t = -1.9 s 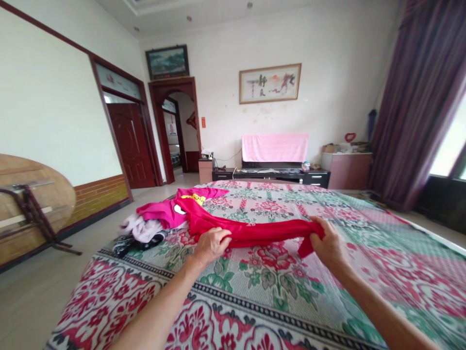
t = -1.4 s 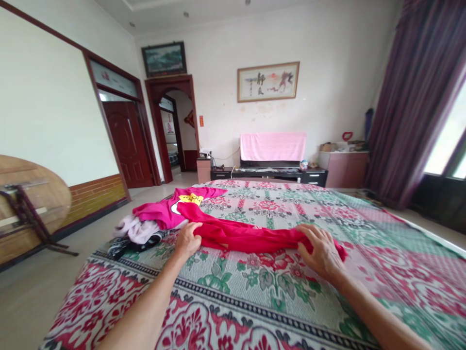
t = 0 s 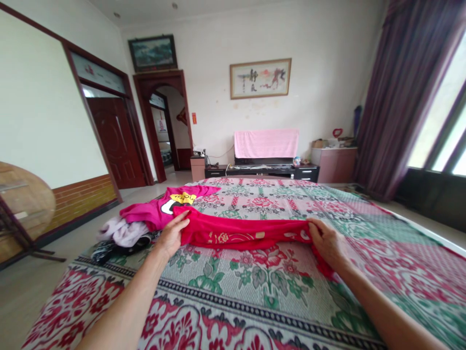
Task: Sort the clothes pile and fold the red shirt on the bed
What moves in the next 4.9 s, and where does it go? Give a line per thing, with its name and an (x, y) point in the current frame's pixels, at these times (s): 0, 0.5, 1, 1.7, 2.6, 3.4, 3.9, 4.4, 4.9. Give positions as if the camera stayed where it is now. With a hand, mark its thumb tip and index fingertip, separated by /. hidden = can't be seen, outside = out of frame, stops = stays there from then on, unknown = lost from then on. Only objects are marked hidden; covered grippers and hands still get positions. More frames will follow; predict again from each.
red shirt with gold print: (246, 233) (244, 235) (249, 234) (255, 239) (245, 234) (249, 234) (252, 235) (259, 251) (255, 261)
left hand: (190, 221)/(190, 212) (184, 223)/(182, 221) (198, 226)/(199, 224) (187, 219)/(186, 214) (168, 211)/(164, 207) (169, 213)/(165, 211) (185, 219)/(183, 212) (183, 220)/(185, 225) (194, 230)/(195, 219)
right hand: (311, 225)/(306, 221) (300, 240)/(300, 237) (314, 230)/(311, 231) unknown

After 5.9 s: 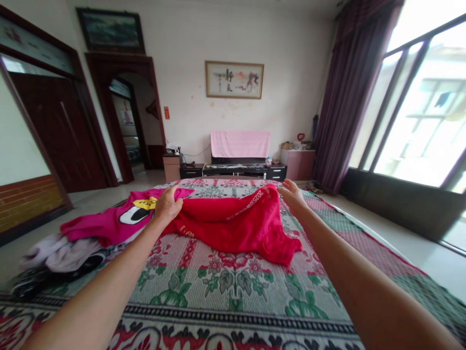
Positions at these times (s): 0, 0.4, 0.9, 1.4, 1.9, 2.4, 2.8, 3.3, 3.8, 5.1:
red shirt with gold print: (229, 222) (228, 227) (227, 227) (232, 226) (229, 226) (225, 226) (228, 228) (223, 230) (220, 235) (217, 236)
left hand: (179, 198)/(179, 187) (182, 230)/(187, 222) (181, 233)/(185, 225) (181, 229)/(185, 221) (181, 229)/(186, 227) (178, 228)/(182, 225) (181, 234)/(184, 234) (172, 253)/(176, 250) (171, 264)/(171, 254) (161, 250)/(163, 251)
right hand: (277, 190)/(278, 182) (277, 226)/(272, 222) (260, 246)/(255, 244) (260, 242)/(257, 245) (261, 239)/(259, 240) (262, 238)/(260, 239) (257, 247)/(255, 239) (268, 240)/(263, 238) (266, 243)/(262, 240) (253, 248)/(256, 258)

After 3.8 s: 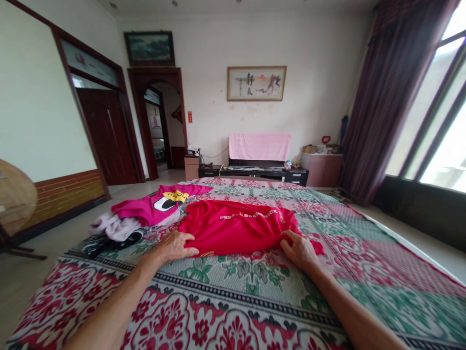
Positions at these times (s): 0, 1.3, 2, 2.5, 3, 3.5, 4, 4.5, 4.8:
left hand: (195, 247)/(195, 240) (186, 236)/(188, 237) stops
right hand: (284, 240)/(280, 238) (271, 242)/(273, 253) (273, 246)/(281, 259) (273, 248)/(280, 260) (278, 240)/(276, 244) (294, 226)/(298, 231) (272, 226)/(268, 222) (271, 233)/(268, 232) (265, 238)/(262, 240)

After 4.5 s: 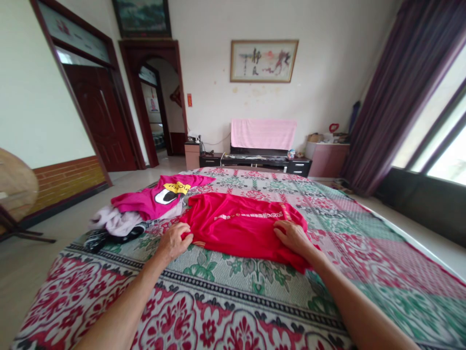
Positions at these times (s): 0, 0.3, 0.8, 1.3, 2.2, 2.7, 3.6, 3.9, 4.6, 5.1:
red shirt with gold print: (242, 227) (243, 227) (243, 223) (238, 221) (238, 224) (246, 224) (251, 224) (249, 223) (241, 222) (243, 226)
left hand: (190, 233)/(191, 234) (190, 233)/(191, 234) (188, 231)/(188, 229) (173, 236)/(183, 230) (179, 237)/(178, 240) (188, 224)/(188, 225) (248, 249)/(256, 243) (247, 248)/(252, 247) (220, 231)/(224, 230) (220, 231)/(223, 230)
right hand: (276, 229)/(273, 228) (271, 236)/(268, 237) (280, 242)/(274, 244) (289, 231)/(283, 227) (288, 238)/(282, 235) (274, 251)/(266, 252) (264, 249)/(257, 247) (257, 256)/(250, 251) (269, 256)/(266, 253) (257, 279)/(251, 282)

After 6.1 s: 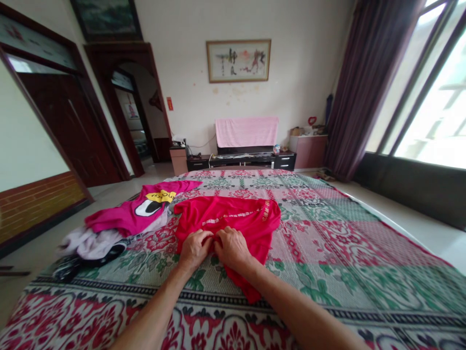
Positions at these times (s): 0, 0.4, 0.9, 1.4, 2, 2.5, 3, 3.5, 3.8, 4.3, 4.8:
red shirt with gold print: (231, 224) (231, 223) (230, 223) (228, 224) (228, 225) (237, 228) (236, 220) (235, 194) (236, 194) (246, 218) (256, 268)
left hand: (210, 237)/(214, 235) (211, 238)/(214, 236) (210, 238)/(216, 234) (199, 234)/(206, 223) (191, 228)/(196, 220) (170, 222)/(173, 218) (168, 207)/(164, 199) (148, 176)/(147, 169) (141, 169)/(141, 161) (138, 197)/(144, 191) (188, 209)/(187, 205)
right hand: (217, 241)/(217, 240) (219, 241)/(219, 240) (222, 242)/(221, 240) (234, 232)/(230, 230) (255, 215)/(251, 213) (297, 210)/(291, 211) (292, 192)/(293, 188) (314, 169)/(306, 167) (331, 161)/(322, 158) (355, 187)/(348, 193) (310, 193)/(316, 204)

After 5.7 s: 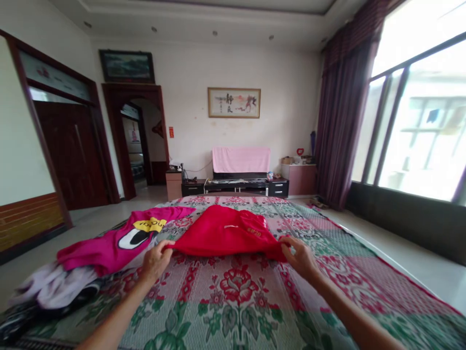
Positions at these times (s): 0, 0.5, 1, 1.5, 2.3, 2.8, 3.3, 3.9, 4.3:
red shirt with gold print: (224, 234) (230, 239) (230, 235) (228, 239) (225, 238) (234, 292) (224, 283) (243, 279) (237, 247)
left hand: (169, 248)/(175, 244) (170, 260)/(174, 255) (168, 258)/(173, 255) (166, 257)/(168, 254) (161, 257)/(163, 254) (159, 269)/(163, 267) unknown
right hand: (283, 244)/(279, 243) (290, 260)/(285, 258) (286, 248)/(287, 248) (285, 260)/(281, 249) (282, 258)/(279, 257) (309, 277)/(308, 278) (265, 257)/(260, 255) (318, 255)/(322, 264) (298, 231)/(303, 231)

